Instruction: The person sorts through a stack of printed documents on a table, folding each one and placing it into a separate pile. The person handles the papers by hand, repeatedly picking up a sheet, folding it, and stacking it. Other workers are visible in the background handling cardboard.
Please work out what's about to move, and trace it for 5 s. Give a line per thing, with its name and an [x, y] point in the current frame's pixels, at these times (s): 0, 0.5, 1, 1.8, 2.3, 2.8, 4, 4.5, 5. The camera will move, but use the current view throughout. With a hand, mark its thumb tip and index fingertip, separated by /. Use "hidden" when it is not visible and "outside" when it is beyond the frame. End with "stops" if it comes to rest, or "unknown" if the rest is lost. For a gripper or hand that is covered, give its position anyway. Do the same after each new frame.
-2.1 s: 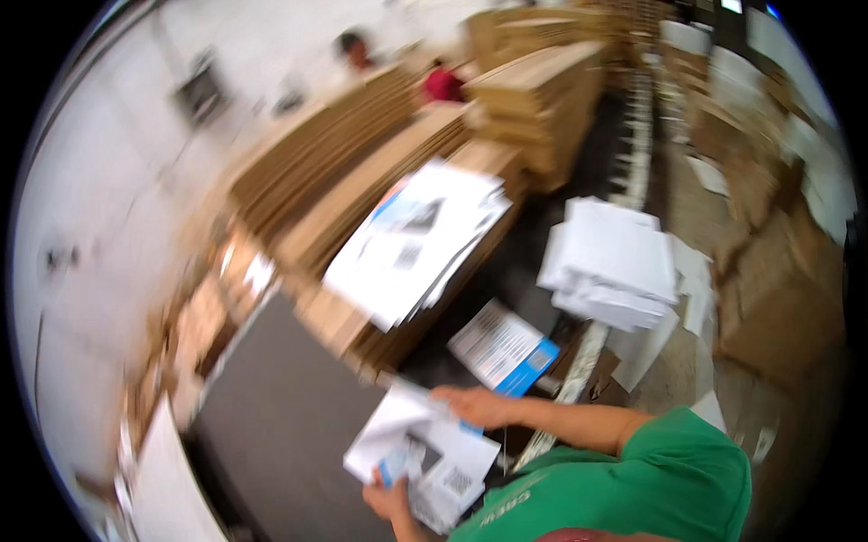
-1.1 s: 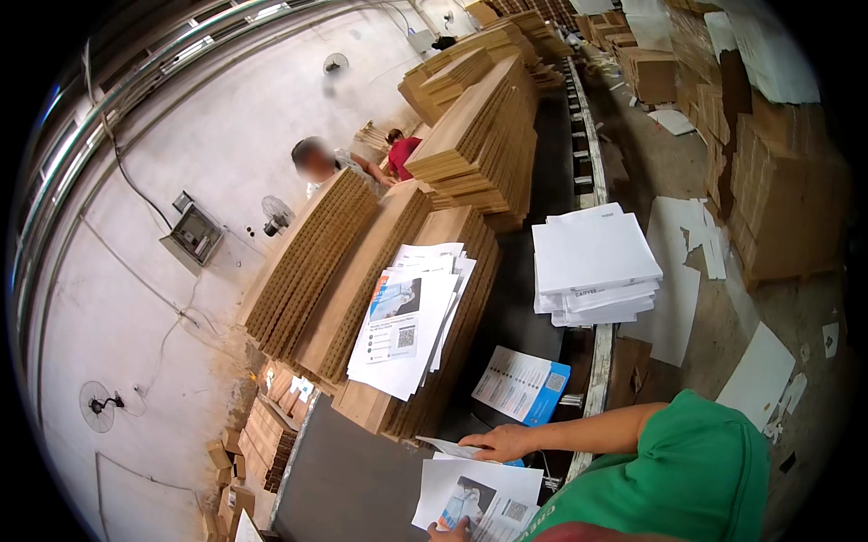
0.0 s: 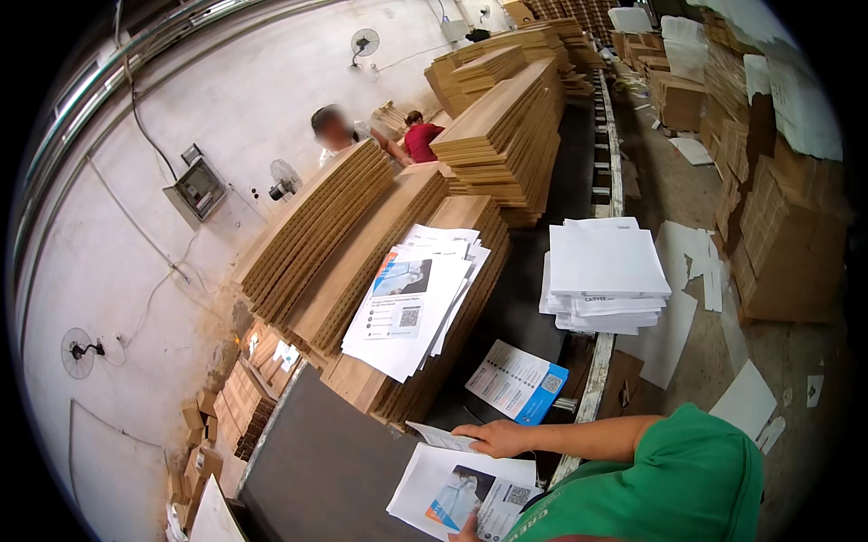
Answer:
bunch of blue and white flyers: [448, 438] [456, 442] [456, 447] [459, 445] [473, 444] [458, 438] [434, 452] stops
flyer paired with white sheet: [464, 496] [431, 505] [399, 492] [385, 469] [337, 402] [403, 311] [394, 310] stops
left hand: [472, 514]/[464, 512] [424, 525]/[412, 521] [397, 514]/[396, 515] [391, 520]/[383, 518] [314, 451]/[306, 444] [380, 301]/[367, 282] [429, 364]/[426, 352] [442, 363]/[436, 354] [457, 356]/[450, 347]
right hand: [473, 446]/[454, 430] [473, 446]/[454, 428] [478, 441]/[459, 428] [480, 438]/[460, 424] [479, 439]/[460, 424] [478, 444]/[461, 429] [467, 465]/[453, 454] stops

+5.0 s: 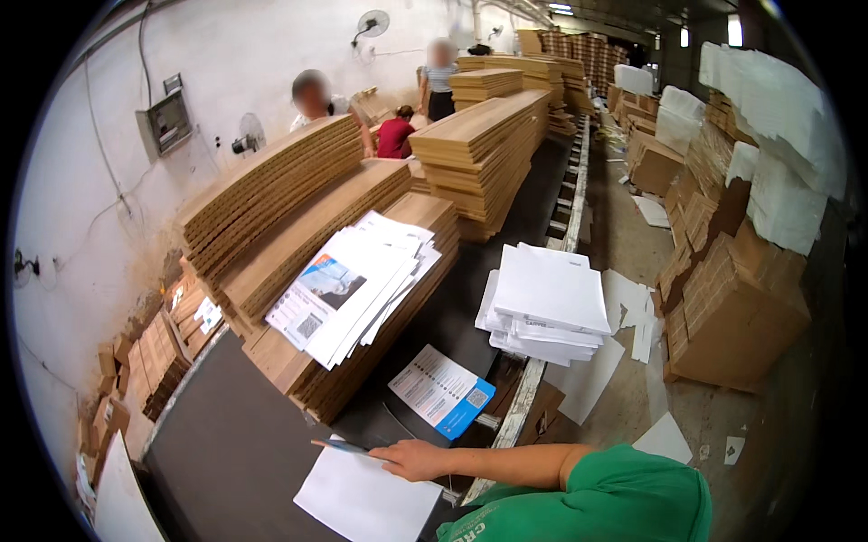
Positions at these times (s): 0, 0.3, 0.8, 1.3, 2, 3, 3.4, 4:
left hand: [407, 347]/[399, 336] [399, 336]/[393, 322] [371, 491]/[361, 487] unknown
right hand: [387, 468]/[371, 452] [390, 466]/[374, 453] [389, 460]/[374, 447] [379, 466]/[362, 454] [370, 475]/[359, 465] [382, 474]/[368, 464] stops

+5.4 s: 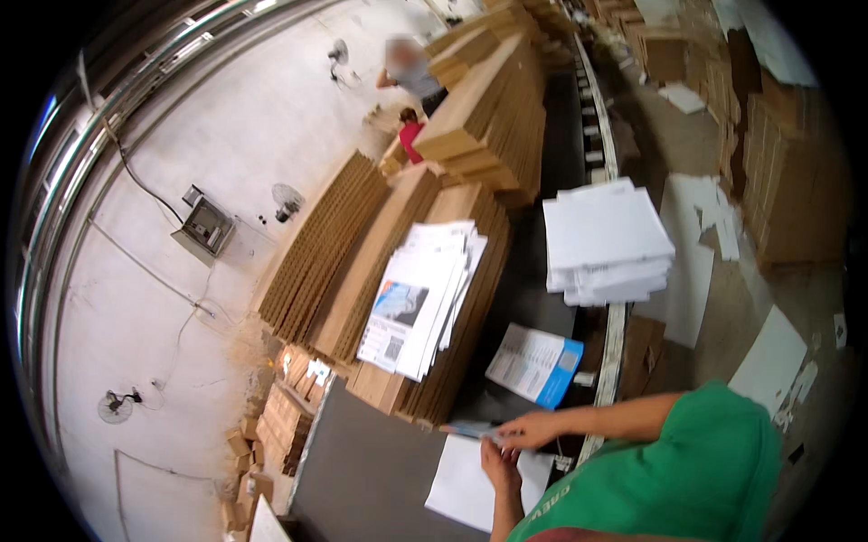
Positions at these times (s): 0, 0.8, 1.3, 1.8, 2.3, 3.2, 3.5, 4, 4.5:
bunch of blue and white flyers: [475, 432] [496, 436] [495, 427] [500, 415] [496, 416] [499, 406] [499, 414] stops
printed flyer with QR code: hidden hidden hidden hidden hidden [497, 425] [497, 475] [495, 489] [500, 483]
left hand: [483, 440]/[493, 434] [501, 444]/[497, 437] [487, 433]/[505, 430] [496, 419]/[508, 420] [496, 414]/[510, 416] [497, 420]/[507, 420] [485, 491]/[490, 496] [487, 507]/[472, 511] [489, 502]/[476, 506]
right hand: [502, 446]/[499, 434] [514, 435]/[509, 421] [517, 426]/[514, 417] [516, 408]/[519, 410] [510, 418]/[517, 416] [514, 405]/[519, 406] [514, 409]/[520, 410] stops

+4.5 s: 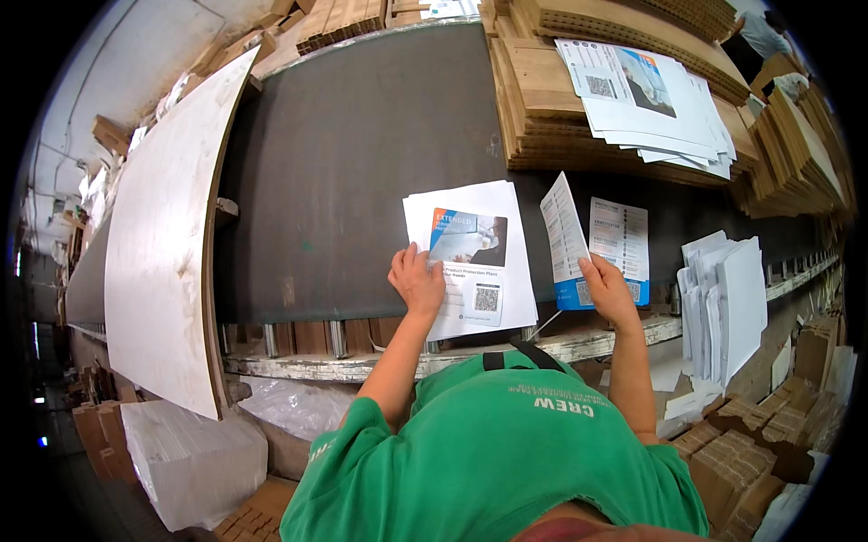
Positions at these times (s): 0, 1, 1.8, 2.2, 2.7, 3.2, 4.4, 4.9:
bunch of blue and white flyers: [566, 241] [562, 239] [569, 241] [562, 233] [552, 229] [549, 225] [550, 238] [549, 245]
printed flyer with QR code: [468, 266] [466, 265] [493, 260] [539, 268] [620, 71] [625, 86] stops
white paper sheet: [469, 259] [482, 261] [512, 266] [640, 277] [621, 89] [628, 98] stops
left hand: [439, 266]/[426, 254] [432, 261]/[425, 250] [466, 252]/[464, 243] [487, 178]/[520, 180] [631, 45]/[643, 38] [638, 66]/[633, 51] [556, 250]/[551, 248] [556, 250]/[549, 252]
right hand: [583, 261]/[576, 263] [567, 259]/[566, 267] [586, 263]/[581, 266] [570, 262]/[567, 267] [563, 269]/[555, 269] [559, 262]/[556, 265] [571, 262]/[561, 258] [562, 269]/[556, 263]

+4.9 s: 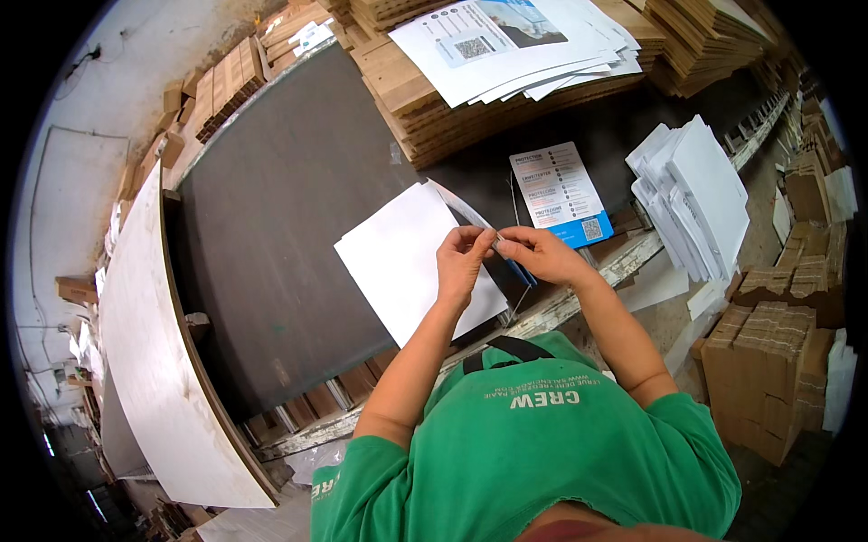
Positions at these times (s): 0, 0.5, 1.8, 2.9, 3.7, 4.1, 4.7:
printed flyer with QR code: hidden hidden hidden hidden [443, 259] [415, 273] [440, 272]
white paper sheet: [411, 264] [411, 264] [411, 264] [411, 264] [411, 264] [411, 264] [453, 271]
left hand: [489, 230]/[486, 234] [487, 232]/[490, 234] [480, 220]/[488, 234] [491, 236]/[478, 231] [422, 259]/[425, 260] [391, 285]/[382, 292] [416, 277]/[414, 272]
right hand: [502, 246]/[498, 241] [506, 239]/[498, 239] [514, 240]/[515, 236] [507, 253]/[503, 245] [523, 242]/[515, 234] [520, 241]/[512, 234] [517, 248]/[509, 241]

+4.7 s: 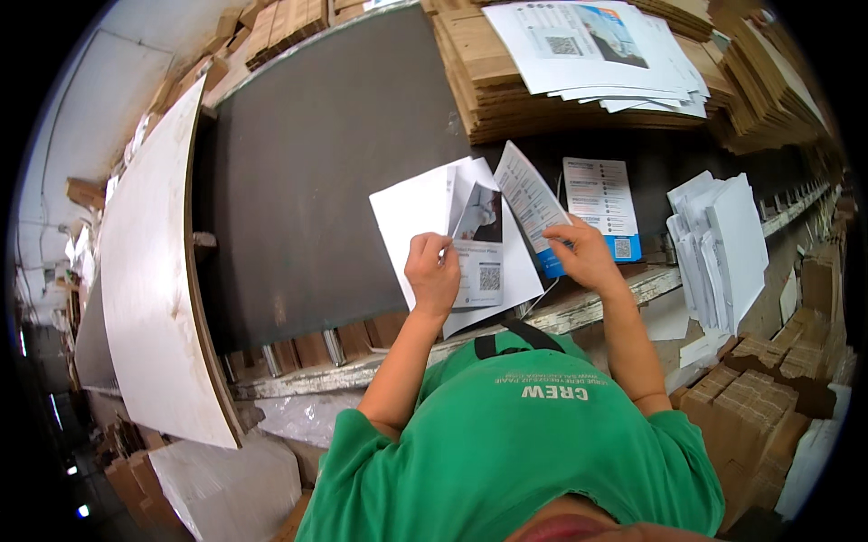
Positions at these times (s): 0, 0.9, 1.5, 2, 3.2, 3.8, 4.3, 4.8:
bunch of blue and white flyers: [533, 206] [513, 187] [513, 197] [526, 198] [521, 208] [524, 213] [521, 217] [538, 199]
printed flyer with QR code: [476, 247] [421, 189] [622, 0] [597, 41] [611, 41] stops
white paper sheet: [486, 251] [461, 253] [597, 52] [573, 62] [592, 60] stops
left hand: [449, 246]/[449, 241] [374, 204]/[361, 185] outside [561, 9]/outside [533, 206]/[523, 214] [525, 210]/[518, 214] [522, 212]/[512, 211] [527, 210]/[499, 179]
right hand: [555, 244]/[548, 235] [529, 237]/[518, 233] [535, 245]/[525, 237] [546, 252]/[535, 242] [552, 220]/[543, 210] [544, 224]/[535, 224] [542, 226]/[534, 234] [570, 218]/[571, 211]

